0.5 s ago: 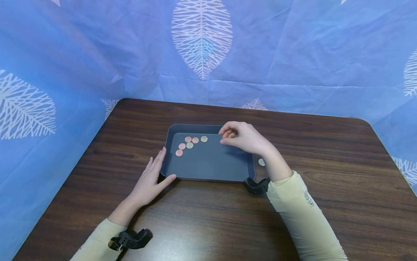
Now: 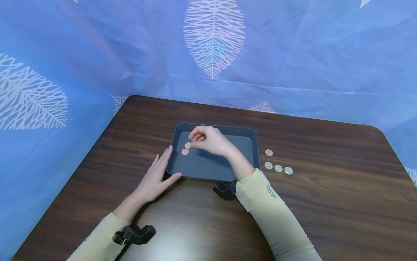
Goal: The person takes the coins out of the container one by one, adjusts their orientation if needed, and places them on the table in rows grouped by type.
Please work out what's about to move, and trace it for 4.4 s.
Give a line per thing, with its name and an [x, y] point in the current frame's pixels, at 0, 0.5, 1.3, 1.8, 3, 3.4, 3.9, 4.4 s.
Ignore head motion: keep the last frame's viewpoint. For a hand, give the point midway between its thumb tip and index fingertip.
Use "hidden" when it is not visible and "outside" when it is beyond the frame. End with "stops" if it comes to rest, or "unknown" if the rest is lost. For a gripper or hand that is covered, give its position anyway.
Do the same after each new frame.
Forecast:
copper coin: [185, 152] [185, 152] [184, 153] [186, 154] [208, 139] [244, 137] [274, 147] [280, 155]
right hand: [195, 142] [185, 147] [187, 153] [191, 156] [213, 140] [247, 137] [277, 145] [284, 152]

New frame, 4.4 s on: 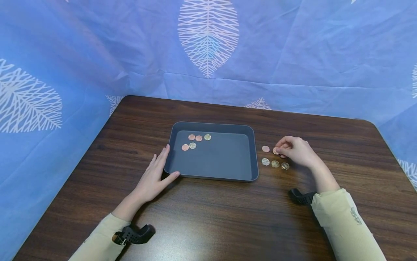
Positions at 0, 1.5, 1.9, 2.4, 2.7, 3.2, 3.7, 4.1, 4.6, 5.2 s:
right hand: [280, 149] [281, 146] [264, 137] [229, 135] [207, 136] [192, 142] [194, 143] [195, 147] [198, 151] [198, 151]

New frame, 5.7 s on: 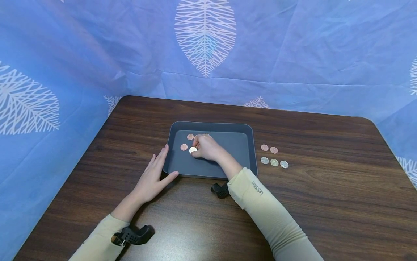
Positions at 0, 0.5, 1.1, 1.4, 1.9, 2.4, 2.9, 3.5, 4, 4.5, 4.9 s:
gold coin: [193, 150] [191, 153] [203, 154] [219, 154] [243, 150] [265, 151] [286, 159] [297, 166] stops
right hand: [197, 151] [195, 152] [208, 152] [223, 152] [249, 148] [271, 149] [292, 156] [303, 163] [302, 165] [301, 163] [293, 153]

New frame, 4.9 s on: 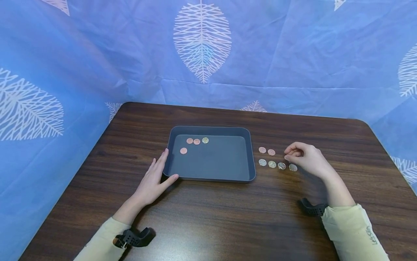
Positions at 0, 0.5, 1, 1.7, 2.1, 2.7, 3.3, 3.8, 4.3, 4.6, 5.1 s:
copper coin: [184, 151] [184, 151] [184, 151] [184, 151] [184, 151] [183, 150] [185, 155] [185, 155] [189, 152] [209, 145] [246, 141]
right hand: [289, 154] [253, 145] [220, 140] [187, 142] [189, 144] [187, 150] [190, 156] [188, 155] [190, 151] [212, 143] [248, 139]

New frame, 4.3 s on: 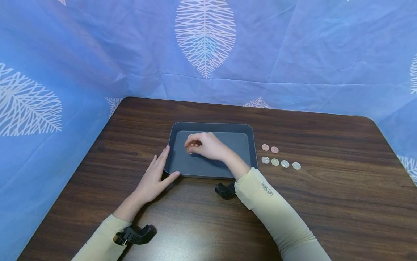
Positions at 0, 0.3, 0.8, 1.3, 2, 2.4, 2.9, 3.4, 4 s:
copper coin: [190, 149] [211, 143] [250, 139] [279, 145] [285, 152] stops
right hand: [192, 148] [214, 141] [252, 137] [281, 141] [287, 150] [289, 150] [289, 150] [281, 141] [234, 131]

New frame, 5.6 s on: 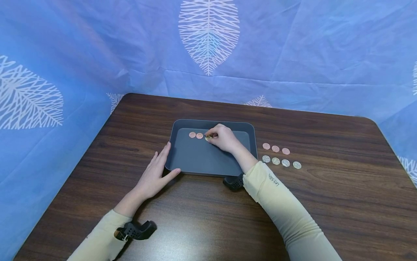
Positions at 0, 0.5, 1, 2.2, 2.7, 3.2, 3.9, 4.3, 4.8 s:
gold coin: [208, 138] [209, 140] [210, 142] [204, 141] [232, 141] [290, 149] [307, 165] stops
right hand: [211, 137] [213, 140] [214, 142] [207, 139] [236, 139] [293, 147] [310, 163] stops

